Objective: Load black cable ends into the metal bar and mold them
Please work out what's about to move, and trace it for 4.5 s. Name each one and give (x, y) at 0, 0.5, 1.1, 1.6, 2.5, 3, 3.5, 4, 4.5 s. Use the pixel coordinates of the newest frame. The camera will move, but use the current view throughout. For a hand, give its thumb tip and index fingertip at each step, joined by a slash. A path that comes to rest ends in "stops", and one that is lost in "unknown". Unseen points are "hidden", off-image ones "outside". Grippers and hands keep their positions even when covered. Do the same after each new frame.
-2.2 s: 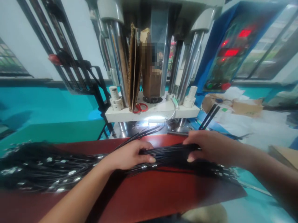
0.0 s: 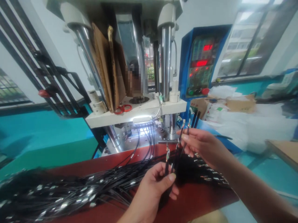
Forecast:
small bunch of black cables with metal ends: (170, 172) (171, 175) (172, 166) (159, 149) (157, 148) (161, 152) (164, 157) (164, 163) (165, 177)
left hand: (176, 173)/(173, 174) (174, 171)/(170, 173) (176, 158)/(177, 158) (161, 150)/(163, 143) (153, 156)/(156, 162) (157, 175)/(154, 172) unknown
right hand: (182, 137)/(178, 137) (181, 143)/(184, 145) (177, 142)/(178, 143) (159, 136)/(162, 132) (154, 132)/(153, 131) (161, 127)/(162, 127) (161, 128)/(164, 130) (171, 151)/(171, 151) (172, 142)/(172, 146)

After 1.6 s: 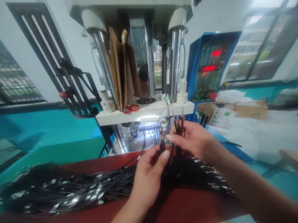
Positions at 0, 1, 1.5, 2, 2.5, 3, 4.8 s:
small bunch of black cables with metal ends: (168, 152) (166, 151) (169, 155) (172, 160) (171, 166) (172, 180) (170, 206)
left hand: (169, 153)/(171, 146) (161, 158)/(163, 164) (164, 177)/(161, 175) unknown
right hand: (168, 139)/(171, 135) (164, 135)/(163, 133) (170, 130)/(171, 130) (170, 131)/(172, 133) (178, 154)/(177, 155) (178, 145)/(178, 149) unknown

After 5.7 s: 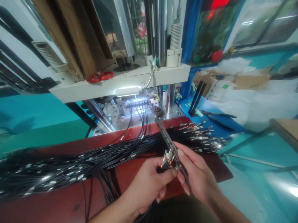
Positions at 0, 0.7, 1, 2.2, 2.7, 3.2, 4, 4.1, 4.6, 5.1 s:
small bunch of black cables with metal ends: (157, 183) (158, 185) (157, 186) (158, 181) (158, 181) (159, 181) (158, 187) (158, 187) (158, 190) (154, 184)
long metal bar: (172, 150) (171, 150) (170, 150) (179, 152) (179, 152) (179, 152) (178, 153) (178, 153) (176, 151) (179, 153)
left hand: (179, 169)/(177, 176) (177, 174)/(177, 180) (177, 176)/(177, 180) (171, 156)/(172, 160) (171, 154)/(173, 160) (170, 154)/(174, 161) (181, 165)/(178, 166) (182, 165)/(178, 166) (182, 165)/(178, 165) (168, 151)/(167, 158)
right hand: (178, 150)/(172, 143) (177, 152)/(170, 145) (176, 153)/(170, 145) (184, 150)/(179, 143) stops

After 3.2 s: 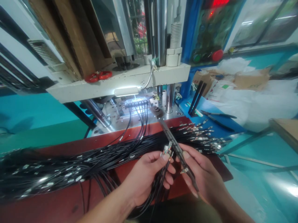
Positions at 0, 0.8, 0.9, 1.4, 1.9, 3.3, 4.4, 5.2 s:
small bunch of black cables with metal ends: (158, 183) (157, 189) (157, 189) (157, 192) (153, 186) (153, 191) (153, 190) (153, 194)
left hand: (169, 155)/(173, 162) (181, 166)/(177, 167) (181, 166)/(177, 167) (181, 166)/(177, 166) (167, 152)/(167, 159) (173, 165)/(170, 172) (172, 165)/(171, 170) (177, 160)/(173, 168)
right hand: (183, 150)/(177, 143) (182, 152)/(177, 143) (182, 152)/(177, 143) (181, 153)/(176, 146) (184, 151)/(177, 143) (182, 153)/(177, 145) (181, 154)/(175, 145) (179, 156)/(174, 147)

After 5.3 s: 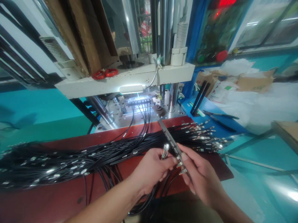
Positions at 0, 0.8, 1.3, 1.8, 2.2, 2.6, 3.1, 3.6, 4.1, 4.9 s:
small bunch of black cables with metal ends: (156, 189) (154, 184) (156, 185) (157, 187) (157, 188) (161, 187) (162, 189) (156, 184) (155, 184) (158, 185)
left hand: (180, 157)/(175, 165) (167, 152)/(165, 154) (173, 157)/(171, 157) (175, 158)/(173, 159) (174, 158)/(172, 159) (174, 157)/(176, 163) (173, 157)/(175, 167) (162, 155)/(162, 150) (160, 147)/(160, 151) (171, 150)/(168, 155)
right hand: (181, 153)/(176, 145) (188, 151)/(181, 146) (186, 151)/(180, 145) (184, 153)/(178, 145) (184, 153)/(177, 146) (183, 155)/(177, 146) (182, 158)/(176, 148) (184, 153)/(180, 146) stops

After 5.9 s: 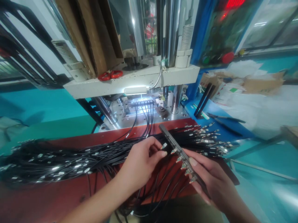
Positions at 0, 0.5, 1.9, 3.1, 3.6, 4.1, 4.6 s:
small bunch of black cables with metal ends: (158, 187) (158, 187) (156, 187) (159, 187) (158, 187) (155, 188) (147, 202)
long metal bar: (183, 157) (183, 156) (184, 158) (183, 159) (182, 159) (178, 155) (165, 175)
left hand: (168, 152)/(165, 152) (171, 147)/(168, 157) (154, 145)/(155, 148) (165, 148)/(165, 150) (167, 144)/(166, 152) (155, 131)/(152, 139) (141, 112)/(140, 116)
right hand: (190, 156)/(183, 150) (191, 157)/(183, 151) (194, 159)/(183, 151) (190, 160)/(181, 152) (190, 162)/(181, 151) (181, 170)/(176, 156) (178, 184)/(176, 192)

